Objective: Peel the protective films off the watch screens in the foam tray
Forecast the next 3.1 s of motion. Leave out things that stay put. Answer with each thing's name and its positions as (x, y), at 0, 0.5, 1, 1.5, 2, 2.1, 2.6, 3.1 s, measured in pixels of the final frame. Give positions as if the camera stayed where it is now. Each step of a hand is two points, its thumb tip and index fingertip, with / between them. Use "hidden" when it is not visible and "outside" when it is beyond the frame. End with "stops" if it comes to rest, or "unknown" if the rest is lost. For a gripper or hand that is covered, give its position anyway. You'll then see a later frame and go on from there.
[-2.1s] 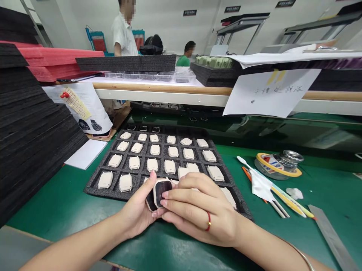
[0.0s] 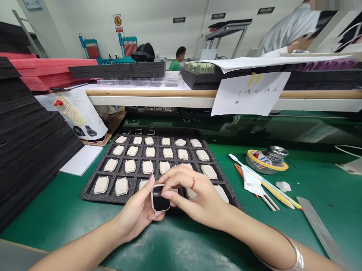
cream square smartwatch body: (161, 198) (158, 198) (158, 197) (157, 195) (156, 200) (156, 200) (180, 170) (181, 172)
left hand: (158, 175)/(168, 195) (154, 172)/(174, 188) (153, 173)/(168, 191) (151, 175)/(164, 192) (153, 171)/(165, 193) (153, 172)/(165, 193) (156, 175)/(165, 196) (191, 237)/(184, 233)
right hand: (165, 191)/(166, 194) (180, 169)/(179, 162) (175, 199)/(163, 199) (158, 215)/(155, 198) (154, 219)/(156, 184) (155, 216)/(153, 184) (178, 175)/(176, 161) (178, 180)/(171, 167)

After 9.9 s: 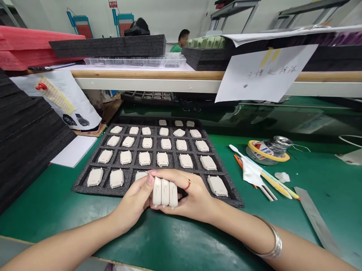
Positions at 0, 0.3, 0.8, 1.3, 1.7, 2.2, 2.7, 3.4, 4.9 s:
stack of cream smartwatch bodies: (165, 193) (165, 195) (166, 197) (166, 196) (166, 200) (162, 202) (161, 199) (162, 203) (163, 196)
left hand: (157, 174)/(167, 185) (155, 177)/(167, 185) (157, 178)/(167, 185) (157, 177)/(167, 185) (156, 180)/(168, 194) (182, 223)/(174, 190) (178, 209)/(168, 185) (175, 213)/(183, 194) (166, 198)/(167, 196)
right hand: (153, 207)/(150, 175) (153, 211)/(150, 176) (154, 214)/(151, 179) (154, 216)/(150, 178) (153, 217)/(148, 181) (154, 227)/(154, 164) (153, 222)/(143, 179) (153, 225)/(149, 166) (155, 212)/(149, 176)

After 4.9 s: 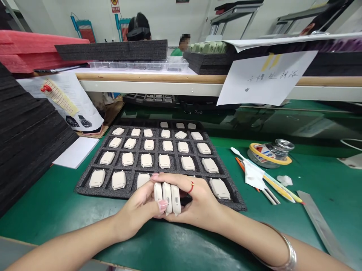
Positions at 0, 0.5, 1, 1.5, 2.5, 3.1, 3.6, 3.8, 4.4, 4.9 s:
left hand: (170, 200)/(170, 198) (177, 201)/(173, 191) (180, 210)/(173, 188) (180, 217)/(178, 190) (179, 221)/(165, 164) (183, 226)/(172, 191) stops
right hand: (158, 214)/(152, 178) (157, 211)/(152, 182) (156, 216)/(150, 180) (179, 166)/(159, 161) (158, 211)/(168, 148) (158, 217)/(156, 181) (158, 218)/(155, 183) stops

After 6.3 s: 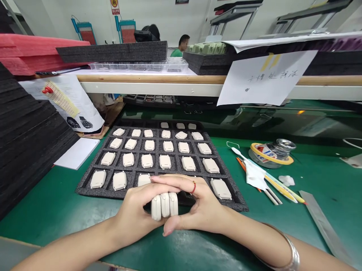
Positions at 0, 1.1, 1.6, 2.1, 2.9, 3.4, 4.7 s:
stack of cream smartwatch bodies: (165, 205) (154, 196) (144, 199) (142, 202) stops
cream square smartwatch body: hidden (165, 195) (158, 196) (156, 199) (156, 198) (156, 197) (158, 200)
left hand: (177, 218)/(177, 194) (159, 178)/(170, 185) (151, 172)/(169, 188) (152, 177)/(170, 194) (152, 174)/(167, 192) (153, 174)/(167, 195) (151, 175)/(167, 191)
right hand: (160, 235)/(153, 179) (165, 198)/(168, 200) (160, 224)/(158, 176) (159, 221)/(155, 181) (159, 220)/(153, 182) (157, 219)/(154, 180) (184, 197)/(171, 197)

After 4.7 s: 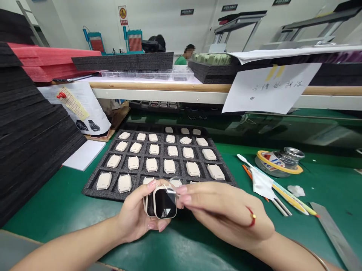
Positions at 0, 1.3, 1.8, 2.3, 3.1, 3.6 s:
stack of cream smartwatch bodies: (150, 204) (150, 203) (150, 203) (156, 200) (161, 201) (160, 201)
cream square smartwatch body: (165, 202) (167, 201) (166, 200) (183, 166) (184, 170) (184, 170)
left hand: (158, 178)/(174, 195) (161, 177)/(167, 190) (164, 181)/(170, 189) (163, 178)/(170, 193) (164, 176)/(173, 201) (161, 174)/(177, 204)
right hand: (190, 201)/(179, 200) (164, 221)/(165, 184) (165, 218)/(161, 182) (181, 171)/(181, 161) (171, 201)/(173, 204) (170, 207)/(173, 210)

